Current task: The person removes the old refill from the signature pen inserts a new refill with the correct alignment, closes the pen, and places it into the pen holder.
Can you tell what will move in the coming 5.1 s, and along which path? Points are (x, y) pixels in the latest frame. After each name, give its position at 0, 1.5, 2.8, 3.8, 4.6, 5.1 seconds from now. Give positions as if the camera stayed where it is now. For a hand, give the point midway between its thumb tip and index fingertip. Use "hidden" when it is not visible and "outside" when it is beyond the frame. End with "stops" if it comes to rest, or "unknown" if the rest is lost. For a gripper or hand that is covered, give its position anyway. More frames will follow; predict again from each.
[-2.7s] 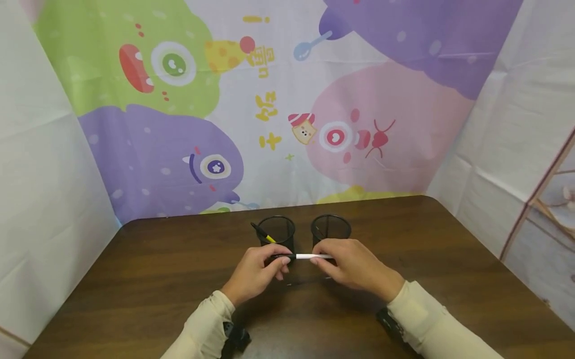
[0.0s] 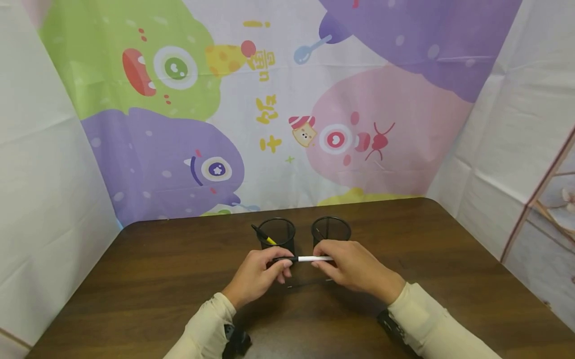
white pen with black grip: (301, 259) (301, 261) (302, 264) (301, 264) (290, 255) (278, 249)
left hand: (291, 257) (291, 258) (296, 259) (297, 256) (285, 246) (272, 237)
right hand: (310, 258) (310, 263) (306, 269) stops

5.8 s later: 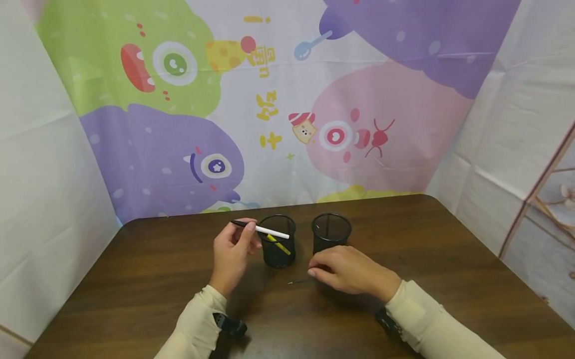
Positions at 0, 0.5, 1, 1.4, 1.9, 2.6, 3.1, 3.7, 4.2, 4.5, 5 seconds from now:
white pen with black grip: (261, 229) (260, 229) (264, 232) (270, 235) (274, 236) (274, 238) stops
left hand: (254, 221) (253, 221) (259, 223) (264, 224) (270, 225) (269, 225) (271, 227) (272, 224) (271, 227) (271, 226) (268, 223)

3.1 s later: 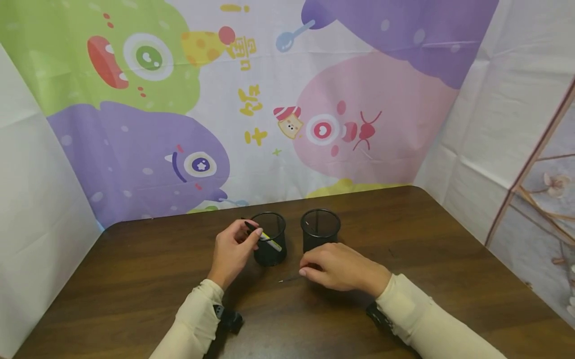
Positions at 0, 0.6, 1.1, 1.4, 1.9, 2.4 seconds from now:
left hand: (259, 226) (260, 223) (258, 226) (259, 225) (255, 222) (248, 218)
right hand: (298, 268) (298, 265) (297, 267) (298, 266) (300, 261) (302, 254)

